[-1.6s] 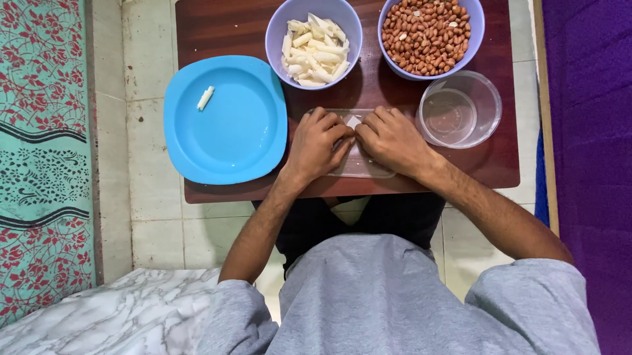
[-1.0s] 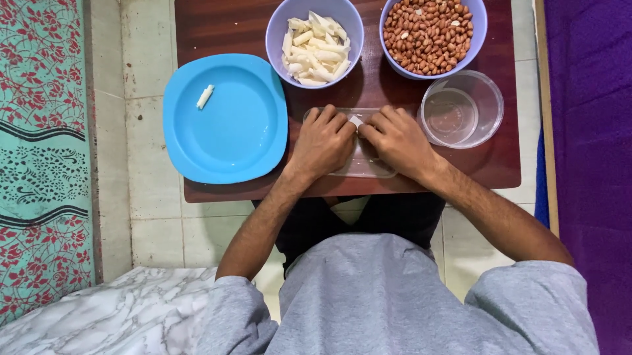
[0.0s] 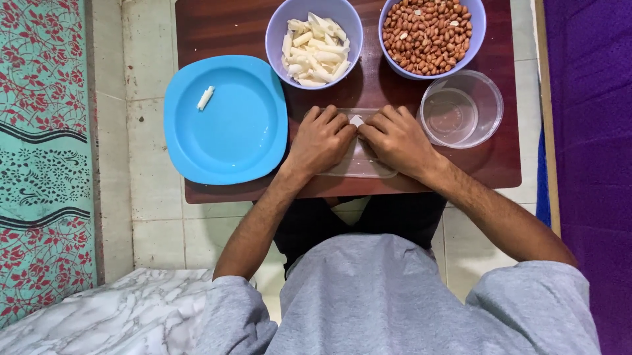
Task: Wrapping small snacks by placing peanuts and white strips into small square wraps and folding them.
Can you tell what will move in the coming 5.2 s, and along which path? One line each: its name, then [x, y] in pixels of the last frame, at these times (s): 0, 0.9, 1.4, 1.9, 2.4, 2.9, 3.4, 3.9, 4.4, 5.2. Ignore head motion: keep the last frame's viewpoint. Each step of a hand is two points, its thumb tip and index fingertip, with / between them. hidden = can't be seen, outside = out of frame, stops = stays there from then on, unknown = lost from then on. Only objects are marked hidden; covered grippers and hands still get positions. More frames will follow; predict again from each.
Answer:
small white wrap: [357, 121] [356, 132] [358, 131] [358, 129] [357, 128] [360, 128] [358, 126] [358, 125] [358, 126] [354, 148]
left hand: [353, 129]/[347, 134] [351, 140]/[349, 141] [353, 142]/[352, 138] [354, 137]/[351, 136] [352, 136]/[351, 135] [354, 132]/[351, 130] [354, 130]/[349, 131] [355, 130]/[351, 129] [356, 128]/[352, 128] [352, 150]/[350, 142]
right hand: [361, 130]/[365, 132] [365, 138]/[369, 140] [361, 140]/[364, 140] [362, 138]/[365, 136] [364, 135]/[368, 135] [364, 132]/[367, 134] [364, 129]/[367, 129] [362, 127]/[366, 127] [364, 127]/[364, 127] [363, 146]/[355, 150]

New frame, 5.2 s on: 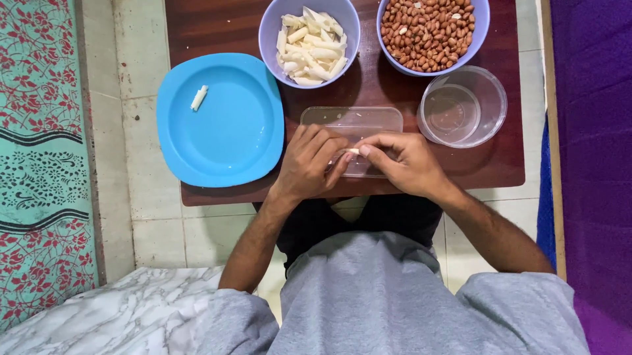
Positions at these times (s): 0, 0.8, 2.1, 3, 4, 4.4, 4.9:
small white wrap: [353, 151] [355, 158] [354, 155] [346, 156] [287, 153] [256, 154] [249, 159]
left hand: [351, 154]/[348, 146] [348, 158]/[351, 160] [347, 155]/[348, 155] [341, 155]/[341, 157] [281, 154]/[288, 159] [256, 153]/[262, 155] [247, 163]/[251, 152]
right hand: [362, 149]/[354, 153] [354, 163]/[350, 154] [367, 156]/[368, 155] [366, 149]/[363, 143] [308, 60]/[297, 55] [272, 164]/[264, 141] [262, 156]/[259, 148]

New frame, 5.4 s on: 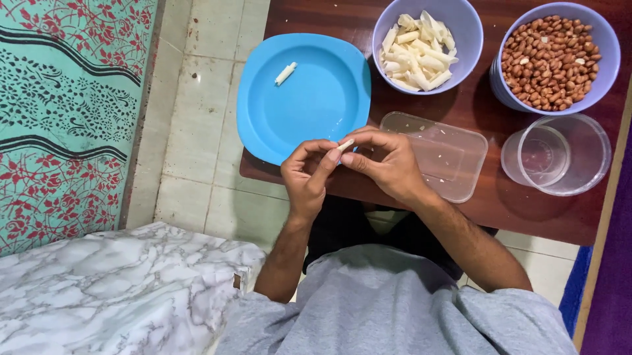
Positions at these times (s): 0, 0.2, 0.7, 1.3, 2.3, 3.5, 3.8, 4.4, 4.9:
small white wrap: [344, 146] [341, 143] [313, 94] [285, 80] [285, 75] [294, 75] stops
left hand: [337, 150]/[335, 144] [334, 147]/[331, 143] [277, 96]/[277, 93] [275, 80]/[278, 70] [275, 74]/[276, 70] [428, 79]/[443, 45] [421, 63]/[420, 51] [444, 33]/[433, 37] [464, 35]/[455, 30]
right hand: [341, 157]/[341, 142] [339, 150]/[338, 141] [315, 91]/[316, 92] [293, 72]/[296, 76] [296, 70]/[298, 75] [467, 62]/[460, 45] [434, 68]/[449, 67] [470, 35]/[448, 16] [452, 37]/[459, 29]

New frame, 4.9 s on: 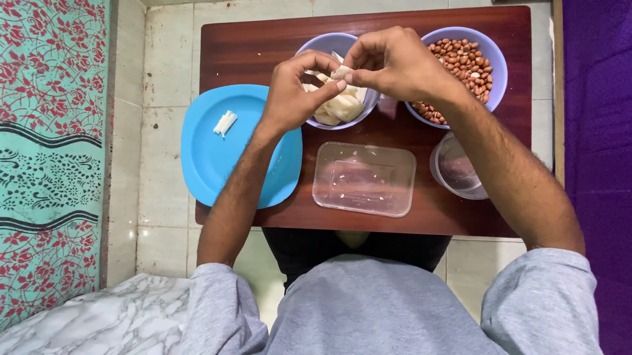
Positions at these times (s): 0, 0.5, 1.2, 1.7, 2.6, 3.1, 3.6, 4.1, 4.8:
small white wrap: [341, 73] [344, 80] [324, 74] [348, 70] [370, 190] [365, 192] [362, 195] [361, 198] [366, 193]
left hand: [348, 81]/[340, 76] [345, 90]/[338, 86] [318, 87]/[319, 80] [351, 78]/[353, 60] [361, 191]/[358, 190] [355, 193]/[354, 191] [358, 192]/[357, 188] [357, 196]/[358, 192] [360, 198]/[358, 188]
right hand: [342, 81]/[346, 75] [344, 89]/[348, 81] [342, 91]/[339, 81] [345, 88]/[342, 42] [368, 199]/[368, 179] [372, 187]/[374, 179] [366, 195]/[366, 182] [366, 195]/[363, 183] [376, 186]/[373, 179]

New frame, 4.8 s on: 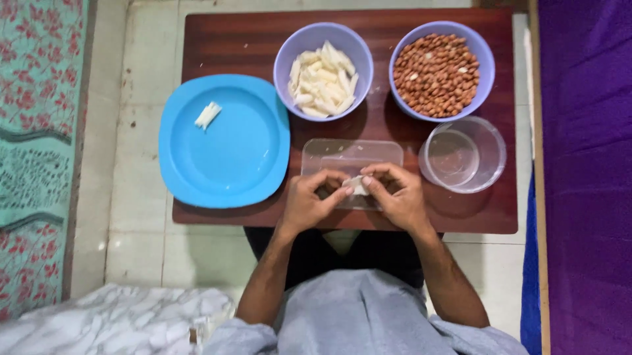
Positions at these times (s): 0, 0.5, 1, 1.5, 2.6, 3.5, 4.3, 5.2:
small white wrap: [357, 185] [356, 191] [358, 189] [356, 192] [360, 191] [360, 187] [361, 189] [367, 198]
left hand: [351, 189]/[349, 179] [349, 194]/[352, 194] [347, 192]/[352, 189] [345, 193]/[348, 191] [357, 187]/[352, 170] [353, 182]/[355, 175] [355, 179]/[355, 172] [366, 190]/[366, 188]
right hand: [366, 179]/[363, 171] [358, 186]/[353, 183] [352, 194]/[347, 176] [358, 192]/[352, 184] [362, 183]/[359, 175] [365, 186]/[367, 163] [370, 185]/[369, 174] [373, 192]/[372, 183]

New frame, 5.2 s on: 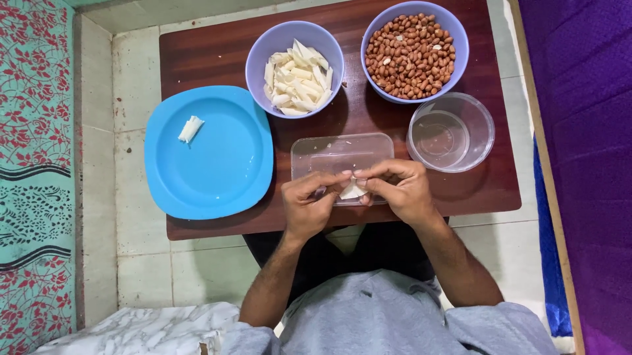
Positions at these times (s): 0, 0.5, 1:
small white wrap: [353, 188] [356, 187] [354, 172]
left hand: [350, 180]/[349, 178] [352, 179]/[352, 173] [351, 177]/[347, 164]

